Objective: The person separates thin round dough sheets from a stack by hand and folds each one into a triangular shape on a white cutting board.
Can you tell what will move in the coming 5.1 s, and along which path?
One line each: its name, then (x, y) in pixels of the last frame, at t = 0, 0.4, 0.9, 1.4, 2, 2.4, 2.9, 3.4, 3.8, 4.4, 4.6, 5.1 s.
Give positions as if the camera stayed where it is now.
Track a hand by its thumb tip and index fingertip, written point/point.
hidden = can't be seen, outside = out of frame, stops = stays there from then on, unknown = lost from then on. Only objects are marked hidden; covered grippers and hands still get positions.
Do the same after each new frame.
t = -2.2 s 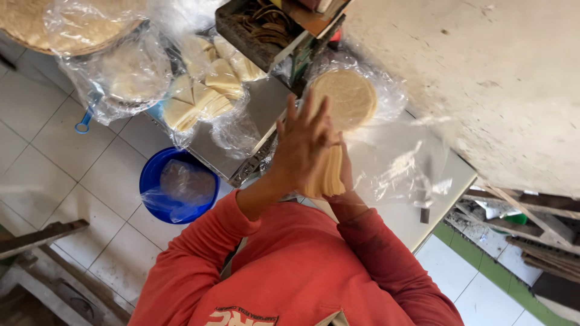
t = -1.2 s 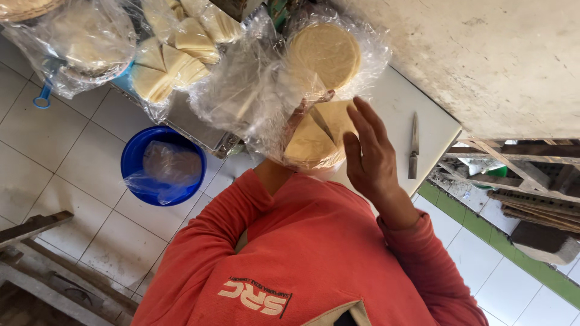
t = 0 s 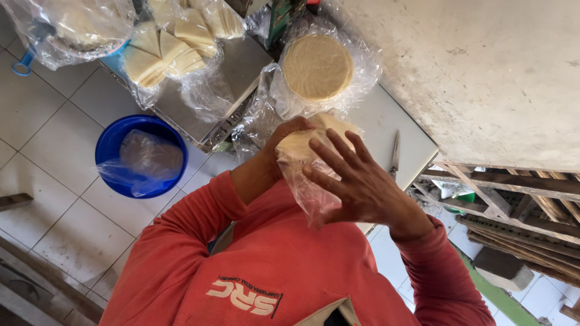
plastic-wrapped pack of dough wedges: (313, 145) (320, 157) (295, 128) (256, 77) (248, 66) stops
small crumpled clear plastic sheet: (207, 93) (207, 93) (207, 93) (207, 93) (180, 84) (200, 93) (244, 115) (277, 88) stops
bunch of clear plastic wrappers: (362, 68) (362, 68) (362, 68) (362, 68) (362, 68) (362, 68) (362, 68) (360, 71) (354, 45) (363, 39) (379, 21) (370, 76)
left hand: (308, 120)/(324, 127) (312, 117)/(329, 127) (278, 152)/(270, 151) (243, 89)/(227, 90) (210, 105)/(209, 109) (235, 131)/(231, 136) (287, 138)/(283, 116) (309, 142)/(305, 111) (307, 129)/(304, 103) (326, 112)/(328, 84) (330, 108)/(333, 80) (363, 105)/(354, 98)
right hand: (318, 230)/(307, 169) (323, 167)/(329, 161) (295, 137)/(289, 135) (253, 86)/(260, 80) (234, 114)/(242, 111) (228, 121)/(229, 121) (342, 47)/(346, 28) (319, 38)/(327, 44) (342, 40)/(360, 35) (363, 31)/(372, 30) (390, 22)/(391, 21) (388, 107)/(390, 103)

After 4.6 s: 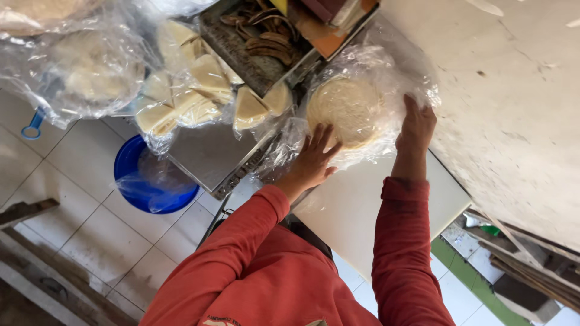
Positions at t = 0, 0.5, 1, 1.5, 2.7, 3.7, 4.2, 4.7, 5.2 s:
small crumpled clear plastic sheet: (279, 154) (279, 154) (279, 154) (279, 154) (279, 154) (279, 154) (286, 163) (347, 239) (331, 271)
bunch of clear plastic wrappers: (399, 77) (386, 133) (334, 156) (344, 159) (337, 169) (335, 176) (364, 218) (372, 217) (354, 232)
left hand: (335, 169)/(342, 141) (369, 182)/(362, 161) (312, 164)/(310, 132) (329, 160)/(322, 135) (322, 163)/(316, 141) (327, 203)/(317, 166) (311, 185)/(296, 161) (339, 214)/(339, 208) (325, 285)/(336, 272)
right hand: (409, 94)/(411, 90) (396, 179)/(400, 174) (409, 105)/(404, 112) (453, 160)/(450, 148) (425, 151)/(434, 143) (355, 203)/(350, 195) (363, 233)/(365, 221) (387, 241)/(377, 221) (351, 244)/(342, 234)

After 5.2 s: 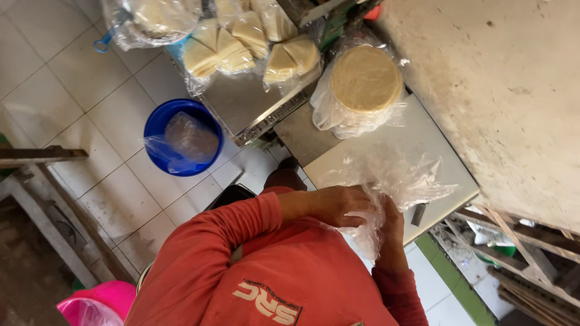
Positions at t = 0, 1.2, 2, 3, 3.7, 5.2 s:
bunch of clear plastic wrappers: (388, 188) (297, 48) outside outside outside hidden
thin stack of round dough sheets: (366, 79) (366, 79) (366, 79) (366, 79) (366, 79) (385, 62)
clear plastic dough bag: (367, 91) (367, 91) (367, 91) (367, 91) (367, 91) (380, 82)
left hand: (361, 222)/(373, 211) outside outside (253, 16)/outside outside (375, 73)/(381, 69)
right hand: (386, 196)/(376, 191) (290, 29)/(287, 5) outside outside (368, 135)/(370, 117) (362, 262)/(373, 257)

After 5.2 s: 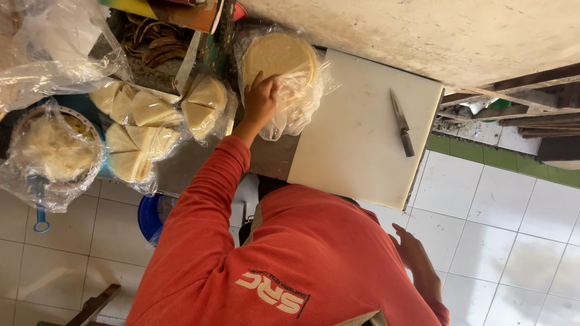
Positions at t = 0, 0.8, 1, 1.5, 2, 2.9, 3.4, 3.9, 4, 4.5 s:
thin stack of round dough sheets: (279, 65) (362, 171) (340, 171) (358, 160) (341, 194) (340, 222) (337, 213) (343, 211) (333, 213) (344, 206)
clear plastic dough bag: (290, 81) (369, 170) (360, 175) (375, 168) (365, 202) (382, 219) (373, 193) (370, 190) (372, 196) (371, 205)
left hand: (277, 85)/(279, 76) (356, 170)/(355, 168) (357, 181)/(362, 170) (372, 205)/(380, 192) (325, 157)/(339, 156) (319, 179)/(340, 190) (320, 170)/(328, 170) (317, 170)/(331, 165) (316, 162)/(329, 162) (323, 145)/(324, 157)
right hand: (389, 236)/(397, 224) (358, 174)/(347, 179) (347, 188)/(345, 184) (337, 166)/(355, 138) (322, 197)/(336, 176) (367, 229)/(370, 224) (364, 224)/(363, 209) (368, 206)/(365, 195) (366, 216)/(362, 205) (369, 218)/(374, 204)

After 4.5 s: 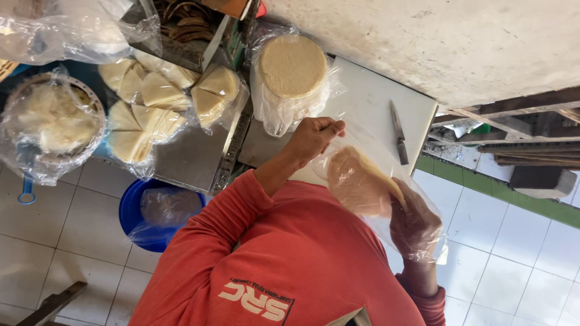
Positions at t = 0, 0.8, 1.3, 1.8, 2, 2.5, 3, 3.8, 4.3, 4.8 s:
thin stack of round dough sheets: (362, 181) (369, 170) (421, 195) (417, 208) (404, 199) (379, 174) (372, 147) (377, 145) (358, 142) (346, 143)
clear plastic dough bag: (381, 190) (376, 164) (327, 112) (313, 84) (324, 76) stops
left hand: (342, 122)/(341, 136) (314, 122)/(314, 131) (268, 61)/(265, 69) (278, 19)/outside (311, 81)/(320, 56) (322, 128)/(320, 100) (346, 160)/(343, 138) (347, 137)/(340, 132) (328, 132)/(333, 136) (324, 139)/(320, 140)
right hand: (388, 193)/(394, 179) (391, 187)/(407, 168) (457, 194)/(459, 186) (446, 211)/(452, 202) (430, 202)/(433, 195) (396, 181)/(399, 172) (397, 161)/(385, 157) (428, 169)/(423, 168) (354, 168)/(353, 159) (374, 136)/(377, 129)

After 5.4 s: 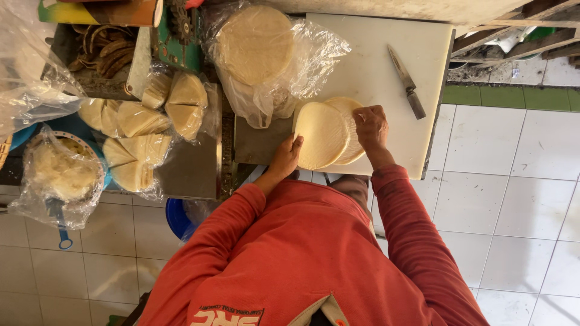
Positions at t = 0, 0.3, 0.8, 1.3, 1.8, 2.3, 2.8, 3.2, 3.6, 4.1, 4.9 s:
thin stack of round dough sheets: (326, 133) (316, 137) (323, 152) (343, 142) (332, 130) (333, 132) (346, 129) (346, 128) (344, 125) (345, 123) (345, 116)
left hand: (302, 136)/(303, 141) (304, 143)/(307, 136) (319, 151)/(325, 137) (318, 153)/(321, 146) (303, 138)/(313, 139) (315, 136)/(324, 134) (326, 129)/(328, 129) (318, 127)/(317, 120) (311, 123)/(310, 112) (312, 119)/(312, 109) (331, 126)/(324, 103)
right hand: (353, 113)/(354, 109) (333, 116)/(333, 108) (332, 131)/(340, 117) (360, 134)/(369, 124) (351, 123)/(357, 117) (355, 120)/(356, 118) (367, 131)/(365, 124) (367, 134)/(368, 133) (364, 136)/(370, 127) (371, 134)/(378, 124) (336, 204)/(332, 186)

